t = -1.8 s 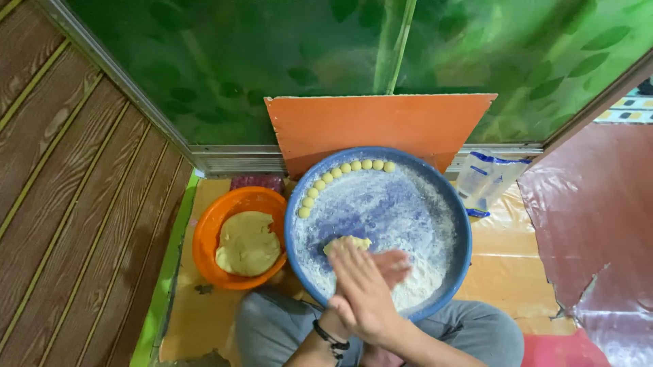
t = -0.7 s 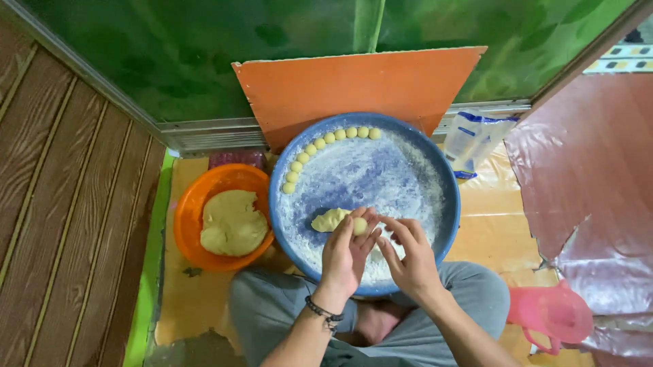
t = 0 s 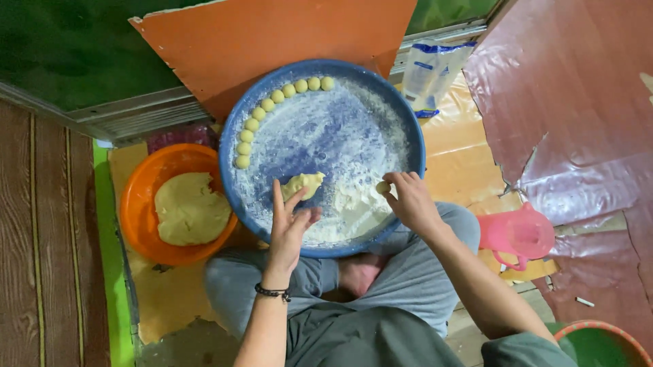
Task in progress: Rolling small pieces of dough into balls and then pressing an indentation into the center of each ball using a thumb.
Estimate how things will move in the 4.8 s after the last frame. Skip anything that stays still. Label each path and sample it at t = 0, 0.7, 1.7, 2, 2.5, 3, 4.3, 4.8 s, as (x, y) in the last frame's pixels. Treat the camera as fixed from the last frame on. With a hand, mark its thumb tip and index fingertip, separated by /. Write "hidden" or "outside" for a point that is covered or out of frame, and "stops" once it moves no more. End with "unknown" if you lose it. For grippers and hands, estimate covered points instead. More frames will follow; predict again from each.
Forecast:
small yellow dough piece: (383, 188) (320, 210) hidden hidden hidden hidden hidden (303, 180)
left hand: (306, 213)/(275, 182) (293, 186)/(319, 176) (281, 212)/(308, 182) (282, 209)/(293, 179) (258, 191)/(282, 165) (270, 196)/(296, 173) (289, 184)/(311, 169) (289, 172)/(305, 155)
right hand: (387, 193)/(385, 178) (329, 196)/(324, 179) (287, 207)/(281, 166) (284, 213)/(279, 168) (273, 244)/(257, 204) (265, 255)/(253, 220) (295, 213)/(287, 172) (305, 191)/(301, 161)

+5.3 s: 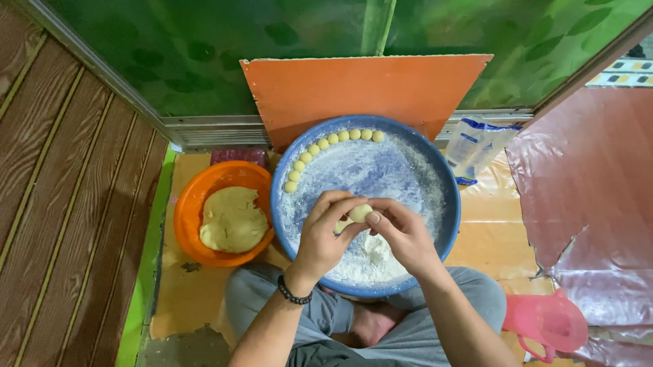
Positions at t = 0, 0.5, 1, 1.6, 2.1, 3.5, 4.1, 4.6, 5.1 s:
small yellow dough piece: (360, 213) (363, 215) (362, 216) (363, 215) (367, 216) (366, 219) (372, 218) (374, 216) (371, 222)
left hand: (371, 221)/(368, 195) (370, 227)/(361, 201) (372, 227)/(368, 215) (369, 222)/(366, 228) (370, 226)/(369, 230) (371, 232)/(378, 237) (371, 237)/(381, 235) (370, 249)/(377, 226) (376, 239)/(384, 230)
right hand: (372, 213)/(362, 204) (367, 221)/(365, 204) (373, 217)/(368, 202) (371, 218)/(365, 206) (370, 220)/(368, 215) (363, 211)/(357, 209) (374, 196)/(367, 198) (377, 184)/(370, 191) (369, 209)/(367, 201)

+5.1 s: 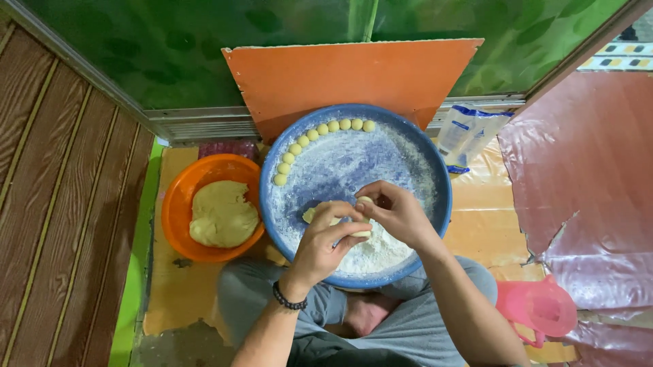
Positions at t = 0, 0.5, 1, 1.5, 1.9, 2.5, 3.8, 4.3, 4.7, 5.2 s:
small yellow dough piece: (363, 218) (353, 221) (346, 213) (350, 212) (362, 216) (363, 214) (346, 220) (350, 218) (360, 215) (362, 218)
left hand: (368, 235)/(376, 225) (359, 229)/(338, 181) (361, 222)/(353, 211) (358, 221)/(355, 221) (354, 239)/(367, 221) (369, 243)/(375, 235) (353, 224)/(347, 221) (352, 225)/(346, 216) (355, 229)/(359, 219) (355, 239)/(361, 225)
right hand: (361, 205)/(359, 196) (361, 204)/(358, 217) (359, 213)/(352, 205) (355, 210)/(352, 202) (368, 198)/(360, 195) (367, 202)/(361, 199) (355, 221)/(348, 210) (357, 211)/(355, 206) (365, 201)/(362, 200) (372, 200)/(362, 201)

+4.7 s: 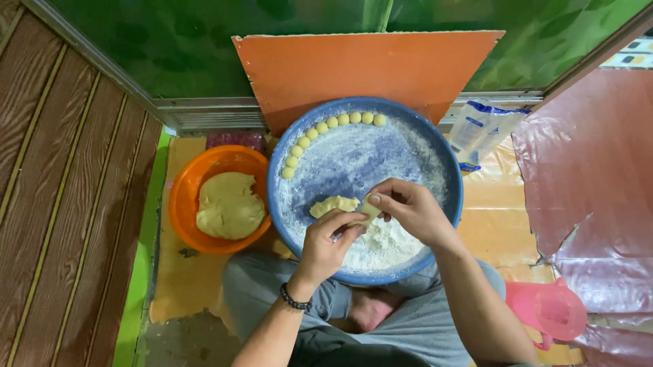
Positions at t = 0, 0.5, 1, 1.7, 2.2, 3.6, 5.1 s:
small yellow dough piece: (368, 211) (371, 215) (370, 213) (341, 213) (351, 211) (366, 207) (353, 212)
left hand: (364, 225)/(368, 215) (363, 236)/(370, 222) (373, 239)/(376, 228) (353, 209)/(344, 206) (356, 214)/(352, 210) (355, 224)/(363, 211) (362, 219)/(353, 205)
right hand: (374, 197)/(371, 196) (381, 196)/(371, 197) (371, 199)/(368, 194) (345, 231)/(340, 202) (356, 221)/(345, 197) (375, 191)/(372, 182) (360, 214)/(354, 196)

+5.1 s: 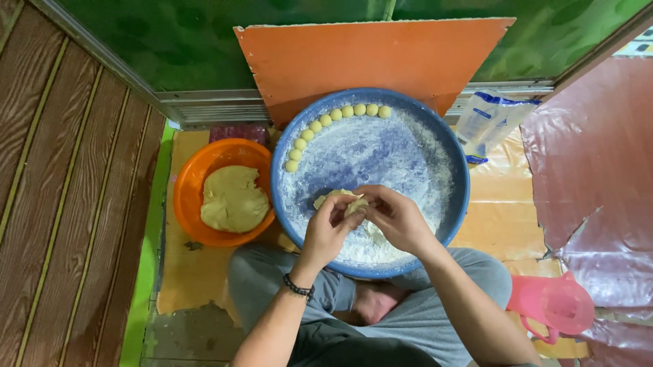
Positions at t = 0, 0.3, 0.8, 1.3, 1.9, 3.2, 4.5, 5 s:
small yellow dough piece: (356, 207) (357, 208) (358, 205) (367, 206) (371, 209) (356, 211) (367, 197) (365, 203)
left hand: (365, 215)/(356, 201) (354, 208)/(354, 207) (356, 211)/(353, 197) (362, 223)/(358, 213) (368, 231)/(372, 219) (365, 213)/(359, 205) (351, 218)/(360, 208) (361, 224)/(367, 210)
right hand: (363, 209)/(357, 191) (357, 219)/(352, 195) (368, 202)/(360, 191) (371, 191)/(368, 181) (379, 186)/(375, 181) (367, 213)/(359, 198) (378, 185)/(372, 174) (375, 186)/(372, 177)

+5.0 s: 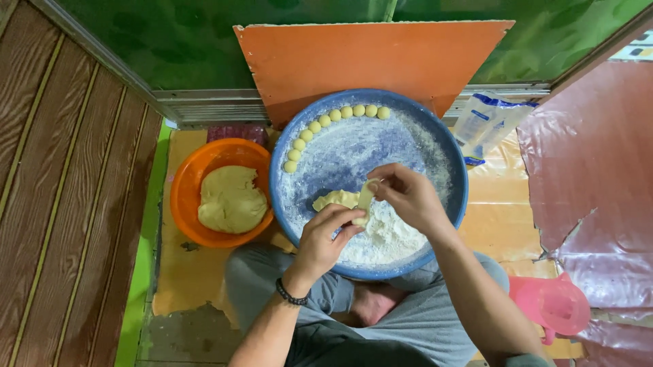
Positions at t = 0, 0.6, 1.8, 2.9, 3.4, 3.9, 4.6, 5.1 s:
small yellow dough piece: (364, 203) (354, 212) (358, 198) (366, 201) (353, 207) (356, 207) (362, 207) (364, 206)
left hand: (361, 223)/(367, 210) (350, 204)/(343, 203) (354, 210)/(354, 199) (369, 227)/(378, 217) (355, 204)/(346, 198) (364, 214)/(354, 207) (364, 219)/(355, 208) (361, 226)/(357, 215)
right hand: (375, 186)/(372, 177) (356, 220)/(347, 197) (369, 193)/(366, 182) (369, 189)/(368, 184) (356, 215)/(354, 202) (364, 206)/(362, 196) (366, 189)/(361, 189) (376, 185)/(370, 179)

